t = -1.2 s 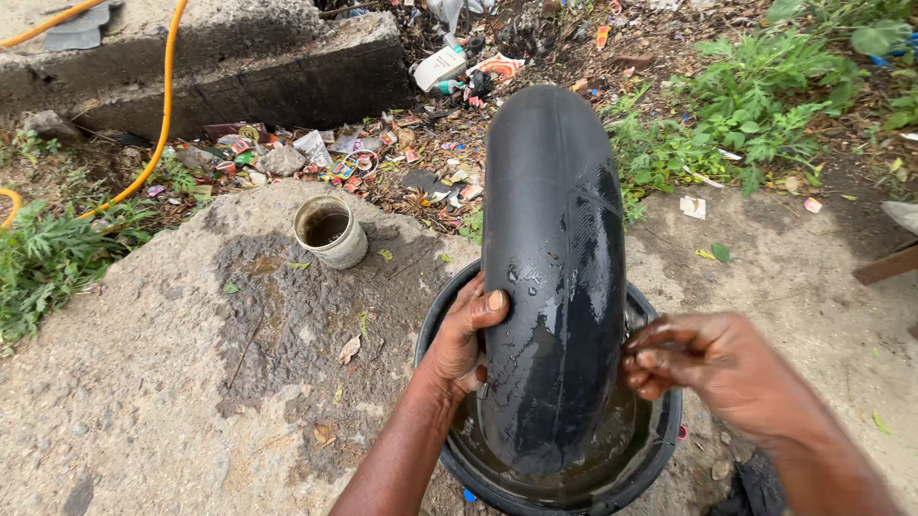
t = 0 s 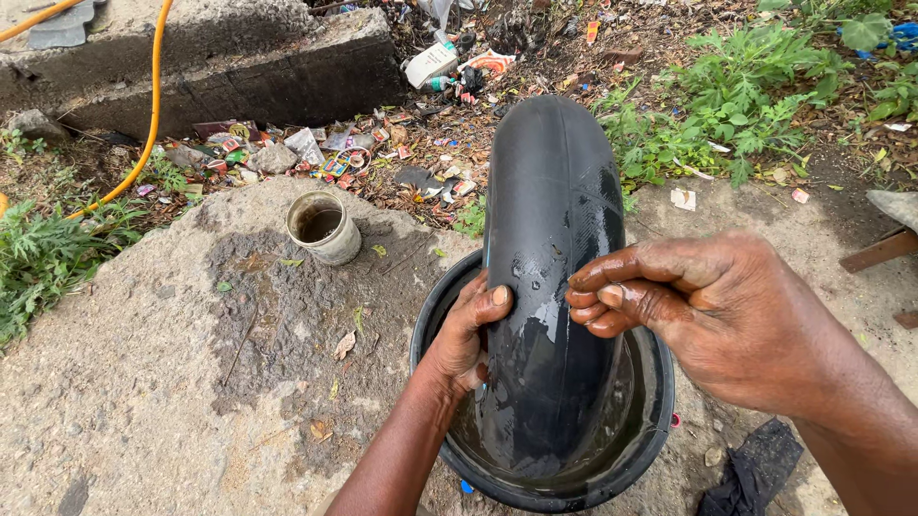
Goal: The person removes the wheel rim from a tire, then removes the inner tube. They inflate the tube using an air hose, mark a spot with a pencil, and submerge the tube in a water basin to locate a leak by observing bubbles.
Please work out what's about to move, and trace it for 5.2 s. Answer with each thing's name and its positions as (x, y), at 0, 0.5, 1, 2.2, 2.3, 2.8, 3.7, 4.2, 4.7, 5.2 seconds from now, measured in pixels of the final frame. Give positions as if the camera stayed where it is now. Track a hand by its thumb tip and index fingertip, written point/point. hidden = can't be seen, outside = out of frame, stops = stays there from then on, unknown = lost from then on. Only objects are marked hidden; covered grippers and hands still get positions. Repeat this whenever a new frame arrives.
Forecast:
black inflated inner tube: (554, 287) (552, 287) (551, 286) (553, 284) (553, 283) (555, 284) (551, 290) (551, 291) (557, 302) (560, 305)
right hand: (620, 292)/(585, 279) (623, 304)/(587, 298) (624, 331)/(586, 304) (626, 354)/(607, 304) (627, 352)/(609, 302) (629, 376)/(625, 328) (662, 341)/(648, 337) (628, 281)/(593, 271) (613, 318)/(572, 318) (614, 339)/(576, 343)

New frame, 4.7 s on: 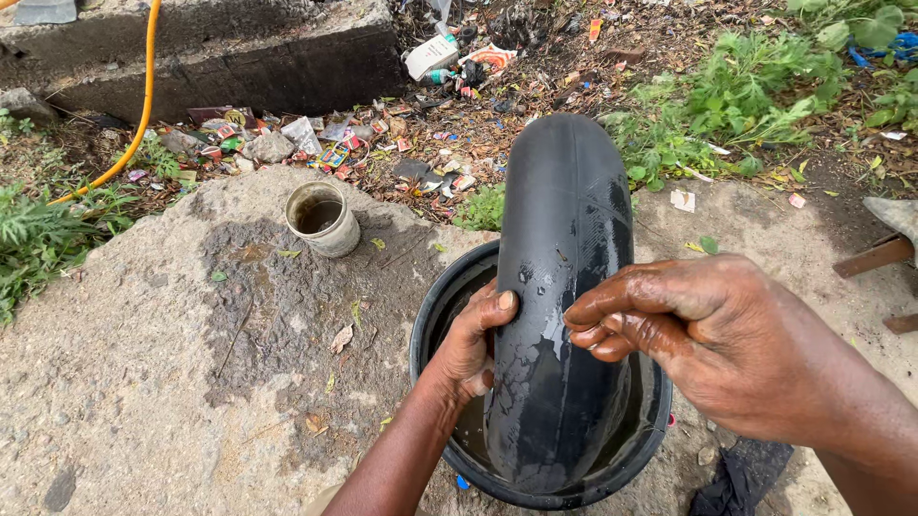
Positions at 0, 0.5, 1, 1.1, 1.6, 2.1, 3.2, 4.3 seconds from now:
left hand: (511, 297)/(544, 273) (511, 292)/(544, 271) (506, 282)/(543, 271) (506, 282)/(542, 271) (514, 275)/(549, 277) (518, 278)/(554, 277) (523, 284)/(560, 279) (568, 381)/(471, 252)
right hand: (621, 319)/(579, 317) (620, 339)/(582, 343) (630, 351)/(588, 353) (631, 349)/(589, 349) (644, 376)/(644, 323) (649, 378)/(652, 326) (625, 347)/(628, 303) (554, 422)/(617, 306)

